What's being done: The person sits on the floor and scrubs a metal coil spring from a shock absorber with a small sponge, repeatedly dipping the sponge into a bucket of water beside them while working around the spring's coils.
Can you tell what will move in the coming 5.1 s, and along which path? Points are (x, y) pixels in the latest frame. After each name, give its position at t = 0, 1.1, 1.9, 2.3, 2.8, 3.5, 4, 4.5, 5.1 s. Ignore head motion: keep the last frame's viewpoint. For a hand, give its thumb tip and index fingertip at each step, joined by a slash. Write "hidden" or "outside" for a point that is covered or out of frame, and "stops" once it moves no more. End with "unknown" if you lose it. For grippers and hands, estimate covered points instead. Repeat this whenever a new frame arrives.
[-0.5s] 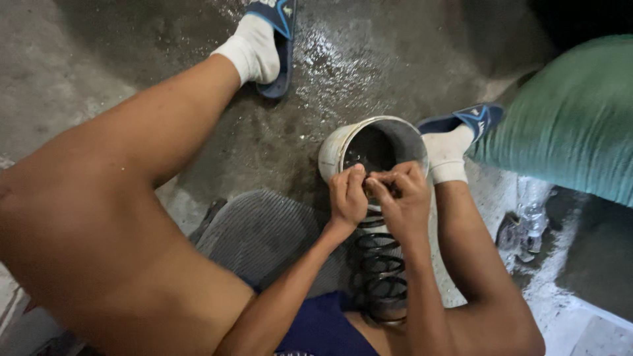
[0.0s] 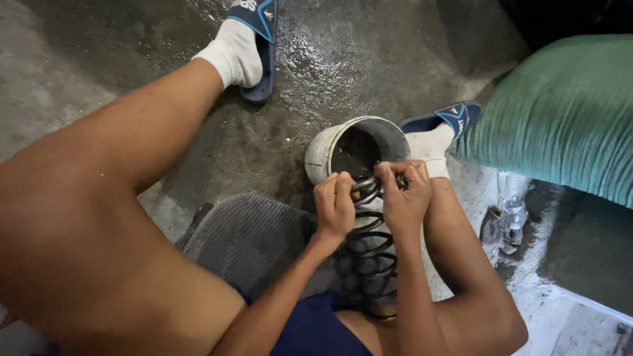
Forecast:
small yellow sponge: (397, 179) (355, 196) (357, 187) (357, 184) (357, 179) (353, 180) (350, 180) (358, 157) (353, 165)
left hand: (343, 173)/(352, 189) (339, 179)/(337, 195) (341, 176)/(338, 192) (342, 174)/(340, 192) (343, 168)/(340, 184) (342, 170)/(341, 187) (335, 173)/(334, 190) (323, 174)/(322, 193) (336, 176)/(336, 193)
right hand: (382, 166)/(384, 169) (363, 181)/(372, 184) (361, 177)/(369, 184) (368, 170)/(377, 179) (361, 169)/(369, 174) (370, 162)/(372, 169) (357, 172)/(362, 179) (362, 147)/(362, 152) (348, 172)/(346, 165)

